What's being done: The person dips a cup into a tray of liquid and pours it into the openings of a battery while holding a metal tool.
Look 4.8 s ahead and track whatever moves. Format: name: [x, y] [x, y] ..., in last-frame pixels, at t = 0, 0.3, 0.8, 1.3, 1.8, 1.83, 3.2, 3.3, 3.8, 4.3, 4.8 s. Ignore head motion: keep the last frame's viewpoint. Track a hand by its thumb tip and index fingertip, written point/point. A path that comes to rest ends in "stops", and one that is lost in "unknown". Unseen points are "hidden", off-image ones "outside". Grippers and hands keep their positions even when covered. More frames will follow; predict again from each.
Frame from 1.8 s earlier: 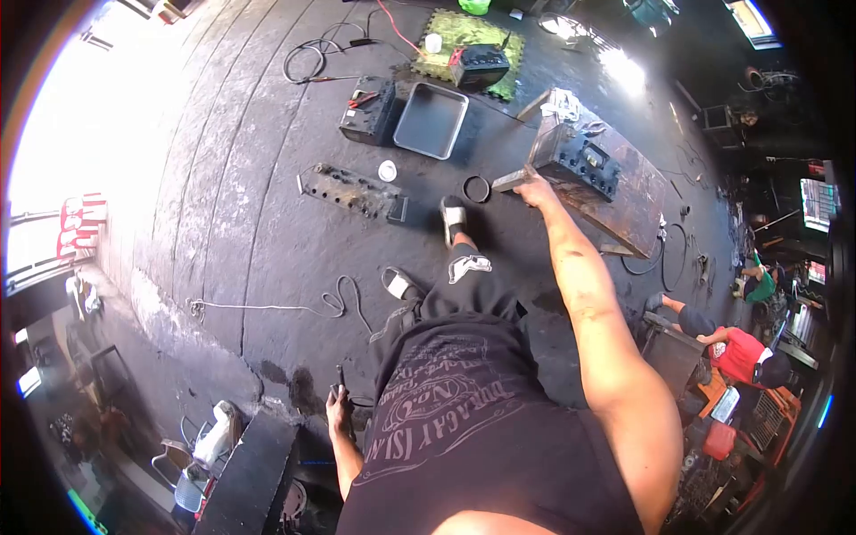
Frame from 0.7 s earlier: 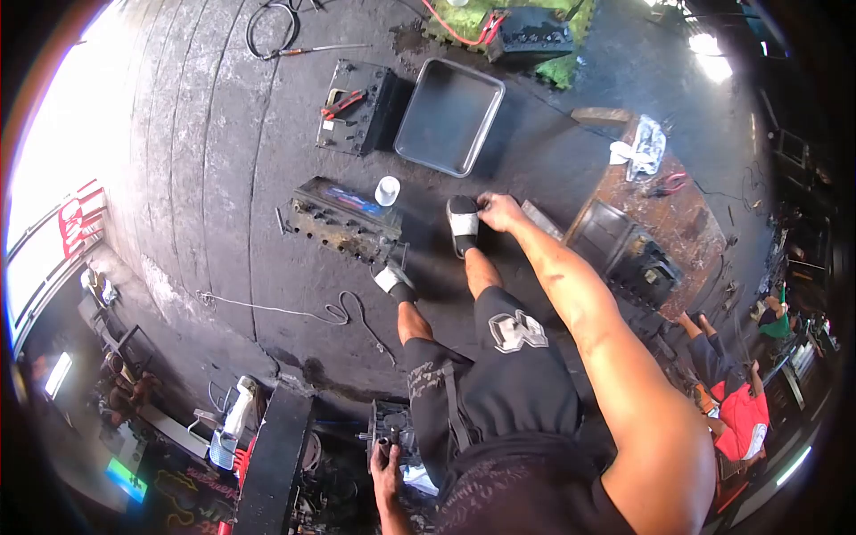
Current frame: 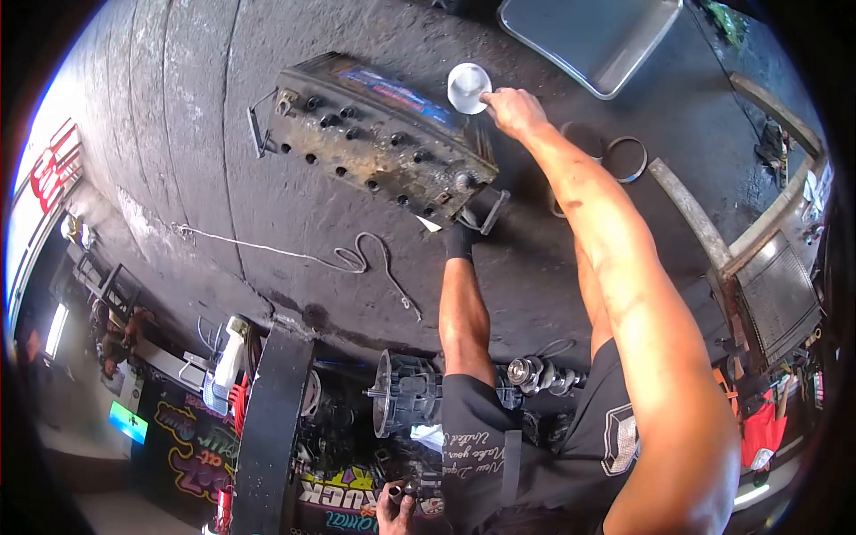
translucent white plastic cup: [468, 88] [496, 86] [611, 55] [623, 11] [564, 27] [557, 29] [386, 288] [381, 300] [398, 306] [400, 306] [406, 303]
dark metal socket tools: [400, 495] [387, 489] [393, 474] [417, 466] [414, 465] [413, 465] [441, 482] [448, 481] [439, 475] [445, 473] [447, 471]
left hand: [405, 495]/[399, 482] [396, 489]/[393, 479] [401, 473]/[402, 469] [422, 469]/[413, 456] [421, 468]/[410, 454] [421, 468]/[409, 454] [446, 480]/[453, 474] [453, 481]/[459, 475] [442, 474]/[449, 470] [447, 474]/[456, 468] [450, 471]/[457, 466]
right hand: [492, 103]/[479, 95] [508, 105]/[522, 91] [619, 63]/[626, 54] [612, 14]/[617, 11] [562, 42]/[564, 39] [557, 45]/[558, 41] [461, 256]/[459, 245] [451, 267]/[450, 260] [447, 282]/[451, 272] [442, 276]/[448, 266] [441, 272]/[450, 258]

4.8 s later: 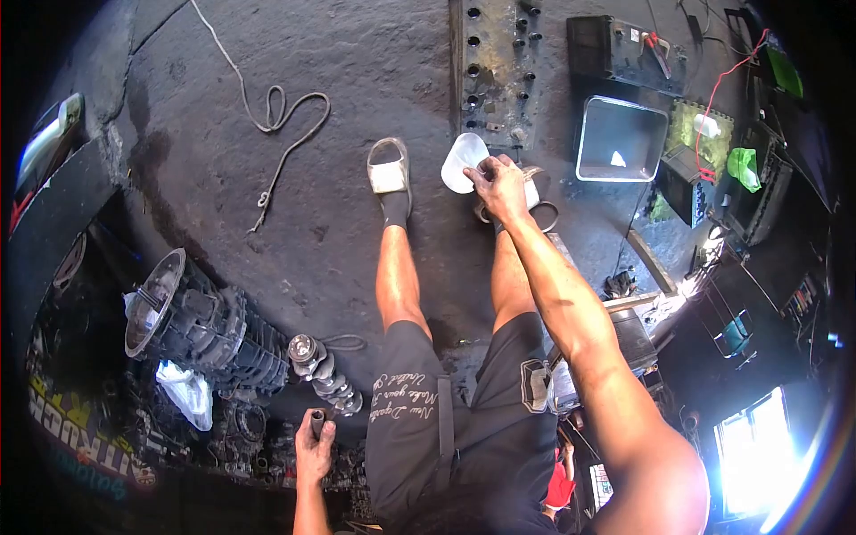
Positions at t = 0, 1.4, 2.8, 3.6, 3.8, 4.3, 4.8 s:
translucent white plastic cup: [464, 162] [463, 158] [464, 161] [467, 158] [467, 157] [553, 172] [629, 179]
dark metal socket tools: [318, 421] [326, 420] [327, 420] [329, 419] [328, 419] [328, 413] [385, 316]
left hand: [335, 419]/[327, 416] [341, 417]/[334, 416] [344, 416]/[337, 416] [346, 414]/[337, 414] [345, 414]/[337, 414] [340, 413]/[333, 414] [404, 317]/[389, 310]
right hand: [467, 170]/[481, 167] [470, 153]/[483, 155] [476, 151]/[487, 155] [477, 140]/[488, 145] [476, 140]/[489, 145] [563, 173]/[563, 175] [635, 178]/[634, 176]

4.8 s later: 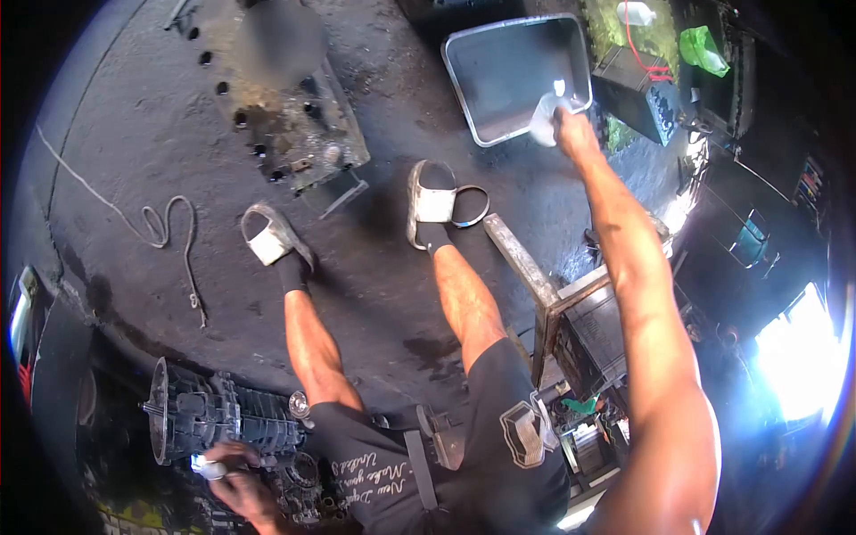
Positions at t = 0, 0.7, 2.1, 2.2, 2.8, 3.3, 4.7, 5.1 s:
translucent white plastic cup: [548, 119] [544, 83] [372, 198] [342, 221] [276, 255] [267, 248] [270, 237] [267, 239]
dark metal socket tools: [214, 465] [250, 297] [216, 296] [213, 297] [203, 302] hidden hidden [202, 295]
left hand: [225, 466]/[227, 451] [218, 308]/[238, 287] [207, 295]/[225, 285] [206, 297]/[225, 287] [199, 308]/[216, 293] unknown
right hand: [554, 115]/[555, 112] [540, 94]/[546, 98] [407, 230]/[409, 227] [377, 248]/[377, 247] [299, 272]/[301, 269] [281, 255]/[289, 248] [277, 233]/[291, 224] [269, 233]/[286, 223]

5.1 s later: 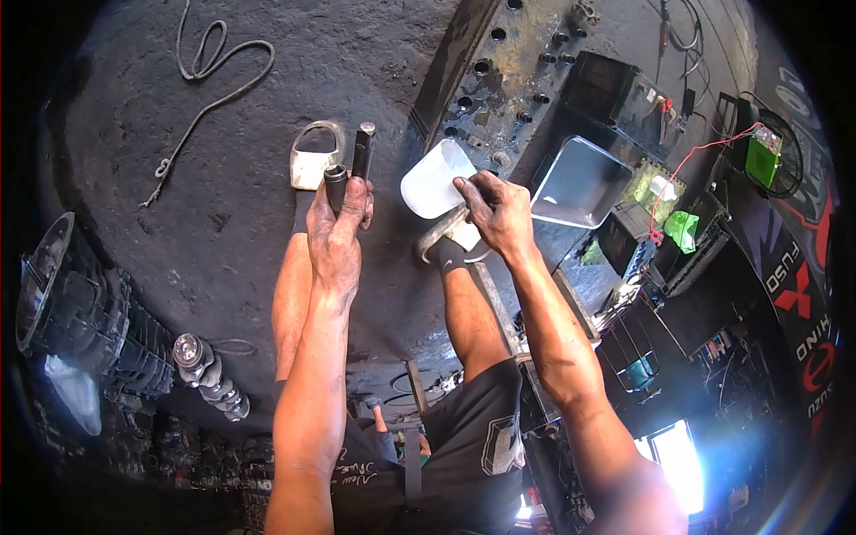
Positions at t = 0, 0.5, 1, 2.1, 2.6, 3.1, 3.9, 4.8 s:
translucent white plastic cup: [437, 178] [437, 176] [450, 168] [457, 155] [457, 151] [458, 149] [574, 221] [580, 190]
dark metal socket tools: [350, 171] [352, 169] hidden [352, 162] [349, 162] [349, 161] [369, 168] [413, 183]
right hand: [460, 179]/[469, 183] [461, 179]/[470, 180] [474, 168]/[484, 173] [480, 144]/[493, 151] [480, 137]/[492, 140] [482, 122]/[496, 129] [569, 246]/[579, 248] [575, 195]/[577, 201]

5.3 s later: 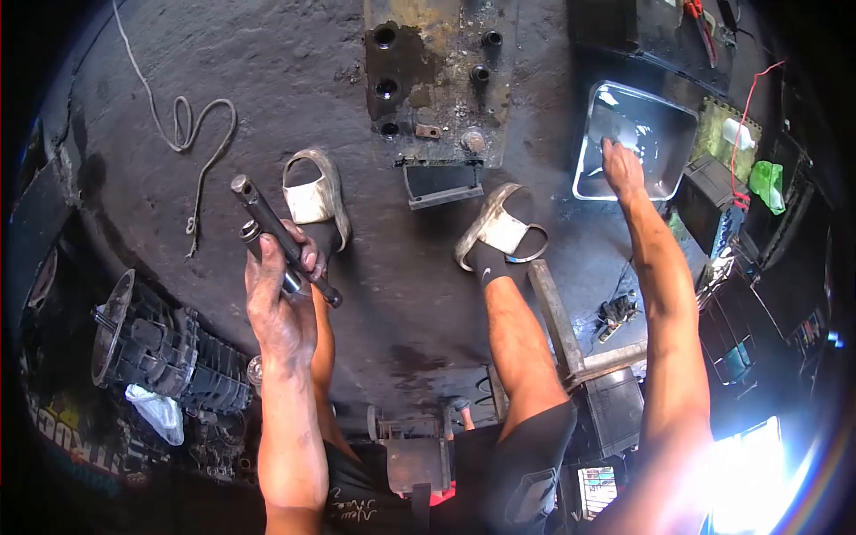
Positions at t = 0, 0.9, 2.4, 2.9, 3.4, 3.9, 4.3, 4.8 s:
translucent white plastic cup: [615, 136] [577, 177] [373, 104] [372, 104] stops
dark metal socket tools: [280, 241] [277, 245] [221, 236] stops
left hand: [262, 238]/[291, 232] [269, 237]/[298, 234] [213, 243]/[247, 236] [210, 240]/[247, 234] unknown
right hand: [605, 142]/[607, 143] [594, 229]/[614, 224] [380, 97]/[421, 85] [372, 93]/[427, 86] [367, 87]/[428, 80] [371, 89]/[424, 82] [366, 89]/[420, 82] [364, 87]/[424, 80]

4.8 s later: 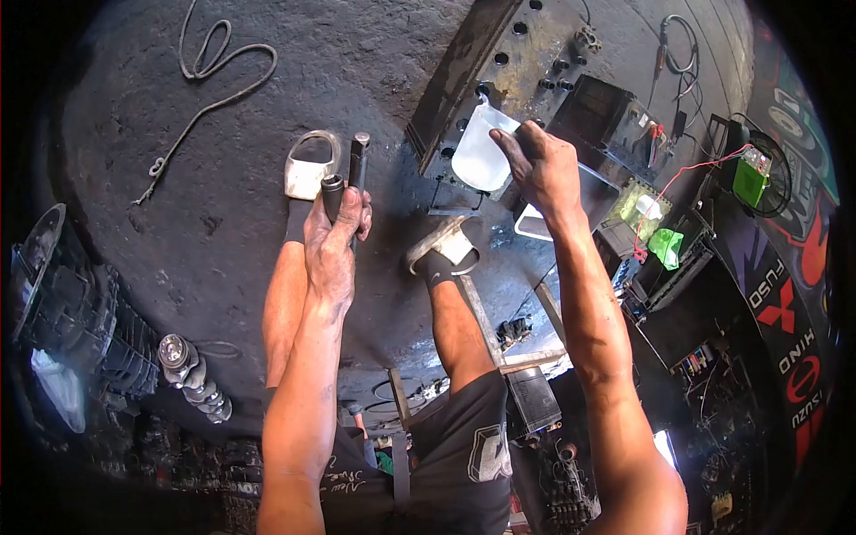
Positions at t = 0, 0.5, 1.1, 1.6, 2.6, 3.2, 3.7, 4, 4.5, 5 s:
translucent white plastic cup: [484, 146] [485, 144] [485, 142] [485, 139] [553, 189] [574, 223] [573, 224] [564, 212] [557, 189] [584, 225]
dark metal socket tools: [346, 179] [346, 178] [346, 177] [343, 175] [349, 174] [407, 192] [405, 187] [406, 191] [397, 195] [404, 199]
right hand: [495, 134]/[524, 147] [497, 129]/[526, 142] [495, 120]/[525, 134] [497, 110]/[523, 121] [578, 181]/[593, 196] [576, 223]/[576, 222] [566, 222]/[565, 225] [552, 212]/[553, 221] [556, 201]/[560, 200] [587, 245]/[592, 249]

